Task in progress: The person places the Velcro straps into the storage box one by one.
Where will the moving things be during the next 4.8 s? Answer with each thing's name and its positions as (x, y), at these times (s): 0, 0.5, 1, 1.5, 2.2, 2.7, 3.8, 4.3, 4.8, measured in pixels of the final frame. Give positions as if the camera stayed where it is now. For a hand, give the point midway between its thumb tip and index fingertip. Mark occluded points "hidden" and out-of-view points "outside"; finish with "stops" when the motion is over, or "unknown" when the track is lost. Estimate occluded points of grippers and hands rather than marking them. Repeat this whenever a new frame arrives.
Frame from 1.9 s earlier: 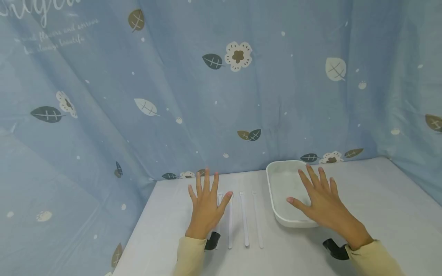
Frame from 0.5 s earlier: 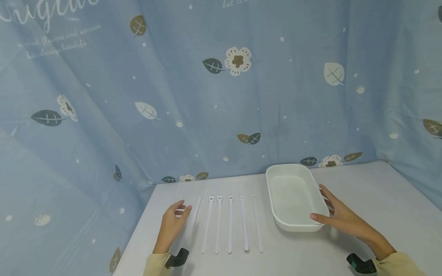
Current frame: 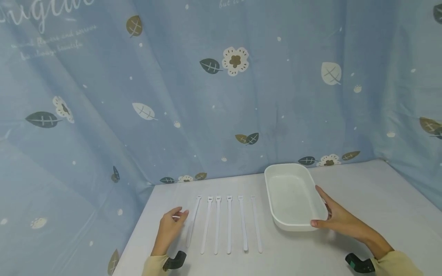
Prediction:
white Velcro strap: (193, 220) (193, 220) (193, 220) (194, 220) (193, 221) (193, 222) (193, 221) (196, 216) (198, 212)
left hand: (181, 212) (182, 218) (185, 222) (188, 225) (190, 226) (189, 226) (189, 224) (192, 216) (194, 213)

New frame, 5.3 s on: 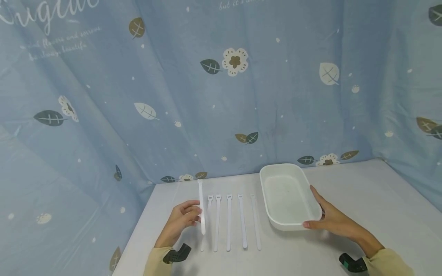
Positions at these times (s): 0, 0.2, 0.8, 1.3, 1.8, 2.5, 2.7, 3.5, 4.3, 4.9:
white Velcro strap: (202, 207) (206, 204) (215, 199) (223, 195) (235, 192) (250, 189) (253, 189) (266, 187) (276, 187) (284, 189)
left hand: (199, 207) (202, 206) (213, 201) (220, 196) (233, 192) (248, 190) (252, 188) (265, 186) (276, 186) (284, 189)

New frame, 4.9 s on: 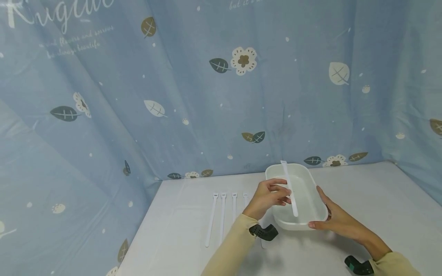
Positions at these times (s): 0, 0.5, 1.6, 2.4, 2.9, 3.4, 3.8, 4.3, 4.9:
white Velcro strap: (290, 189) (293, 192) (301, 196) (303, 198) stops
left hand: (290, 189) (294, 191) (303, 196) (304, 198) (305, 200) (306, 203) stops

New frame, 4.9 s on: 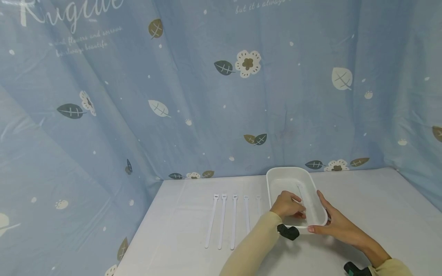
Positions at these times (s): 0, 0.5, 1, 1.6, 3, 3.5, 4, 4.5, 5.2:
left hand: (305, 208) (302, 201) (285, 191) (253, 185) (201, 185) (200, 189) (203, 195) (206, 200) (210, 207)

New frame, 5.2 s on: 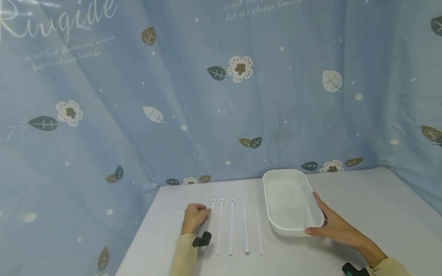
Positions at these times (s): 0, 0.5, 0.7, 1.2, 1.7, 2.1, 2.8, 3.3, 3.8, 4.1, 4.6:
white Velcro strap: (209, 225) (209, 225) (210, 225) (210, 225) (211, 225) (210, 224) (210, 220) (211, 218) (214, 215) (217, 213) (222, 208)
left hand: (207, 212) (208, 215) (209, 217) (208, 219) (209, 220) (208, 220) (206, 214) (207, 212) (209, 208) (212, 205) (218, 199)

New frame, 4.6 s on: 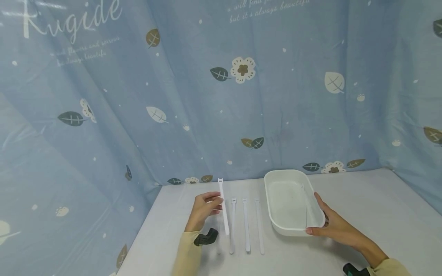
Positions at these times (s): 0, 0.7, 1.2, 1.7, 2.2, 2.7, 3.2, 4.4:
white Velcro strap: (224, 206) (234, 203) (242, 199) (249, 197) (259, 195) (268, 192) (274, 192) (290, 196)
left hand: (220, 199) (230, 194) (238, 190) (246, 188) (256, 185) (265, 184) (272, 183) (287, 188)

